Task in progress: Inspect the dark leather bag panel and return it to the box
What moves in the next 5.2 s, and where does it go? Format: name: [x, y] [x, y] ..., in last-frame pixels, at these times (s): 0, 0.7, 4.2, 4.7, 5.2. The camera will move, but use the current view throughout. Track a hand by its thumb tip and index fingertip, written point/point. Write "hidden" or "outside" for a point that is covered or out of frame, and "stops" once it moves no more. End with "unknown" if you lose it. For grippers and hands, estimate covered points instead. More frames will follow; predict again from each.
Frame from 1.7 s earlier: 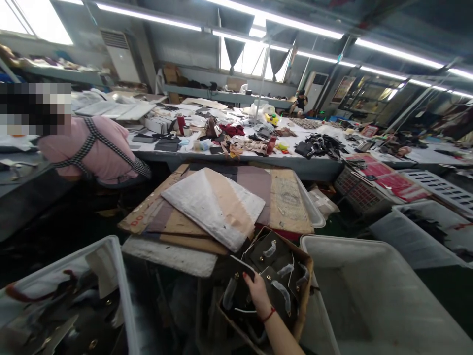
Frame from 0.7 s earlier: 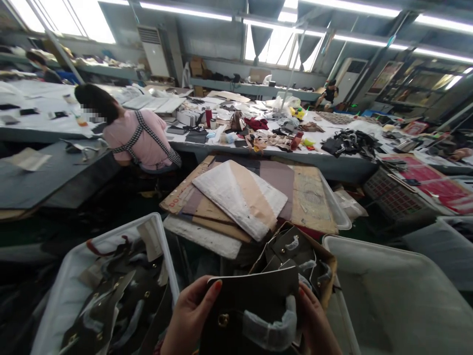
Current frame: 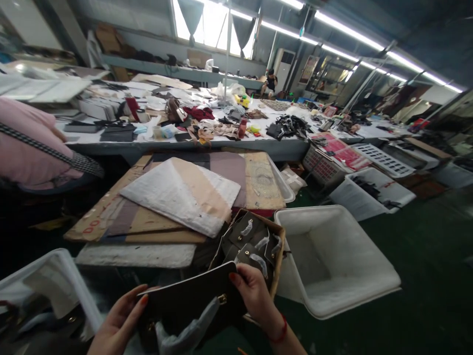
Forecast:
dark leather bag panel with wrapped handle: [189, 315] [195, 314] hidden hidden outside
left hand: [142, 296]/[146, 286] [192, 292]/[194, 293] unknown
right hand: [230, 274]/[225, 281] [227, 286]/[221, 280] unknown

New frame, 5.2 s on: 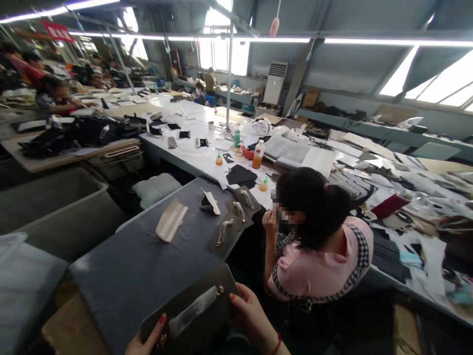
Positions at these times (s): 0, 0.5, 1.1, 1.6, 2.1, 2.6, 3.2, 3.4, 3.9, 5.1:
dark leather bag panel with wrapped handle: [192, 316] [236, 266] [231, 274] [217, 278] [217, 276] [224, 268] [209, 269] [207, 270] [204, 274] [209, 274]
right hand: [231, 294]/[227, 287] [251, 248]/[247, 252] [242, 253]/[240, 265] [232, 253]/[228, 258] [225, 257]/[220, 262] [224, 257]/[223, 266] [231, 257]/[229, 266] [233, 258]/[232, 267] [231, 263]/[224, 269] [224, 254]/[216, 255]

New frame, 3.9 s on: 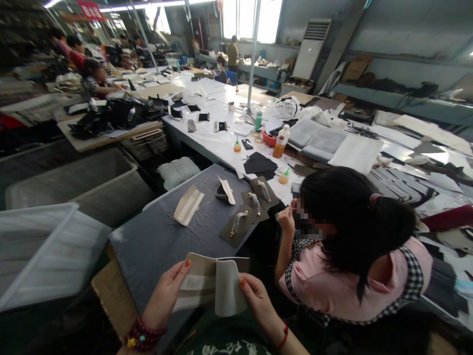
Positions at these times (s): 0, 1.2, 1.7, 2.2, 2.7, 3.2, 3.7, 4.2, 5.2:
dark leather bag panel with wrapped handle: [211, 285] [215, 290] [224, 298] [223, 298] [223, 292] [221, 289] [220, 282] [225, 286] [173, 269]
left hand: [192, 263]/[196, 265] [199, 271]/[206, 263] [211, 281]/[217, 270] [209, 276]/[208, 284] [210, 276]/[211, 283] [209, 275]/[211, 271] [215, 274]/[217, 271] [214, 271]/[219, 275] [157, 273]/[158, 265]
right hand: [241, 279]/[233, 283] [234, 269]/[225, 267] [236, 269]/[229, 268] [233, 269]/[225, 268] [228, 268]/[228, 271] [228, 266]/[227, 269] [216, 262]/[211, 267] [218, 262]/[217, 269] [236, 257]/[234, 257]

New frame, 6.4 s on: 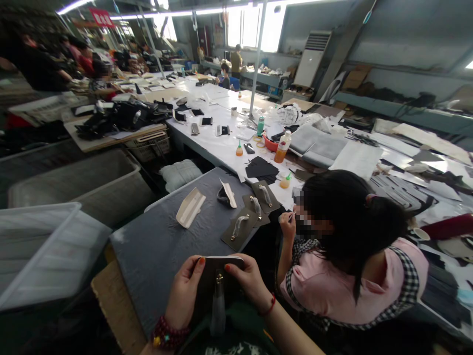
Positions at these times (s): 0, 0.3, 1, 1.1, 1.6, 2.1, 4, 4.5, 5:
dark leather bag panel with wrapped handle: [219, 298] [221, 293] [216, 281] [218, 279] [215, 290] [214, 288] [189, 291] [207, 329] outside
left hand: [204, 261]/[207, 262] [206, 264]/[211, 254] [194, 247]/[196, 235] [205, 258]/[203, 239] [209, 273]/[211, 258] [213, 290]/[215, 283] [170, 297]/[173, 292] [179, 308]/[192, 295] outside
right hand: [226, 267]/[226, 264] [229, 263]/[232, 250] [229, 260]/[226, 262] [230, 257]/[227, 261] [228, 266]/[225, 246] [227, 258]/[226, 246] [229, 282]/[227, 285] [257, 326]/[252, 315] outside

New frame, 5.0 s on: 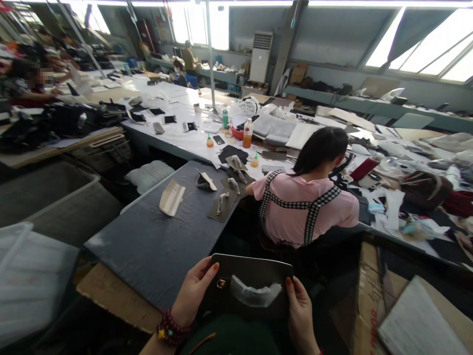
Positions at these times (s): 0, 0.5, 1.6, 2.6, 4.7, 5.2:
dark leather bag panel with wrapped handle: [251, 290] [261, 294] [239, 198] [239, 203] outside outside
left hand: [218, 265]/[224, 257] [231, 257]/[226, 241] [226, 178]/[231, 179] [225, 181]/[230, 183] outside unknown
right hand: [287, 280]/[285, 276] [298, 294]/[295, 288] [263, 202]/[263, 210] [263, 206]/[262, 211] outside unknown

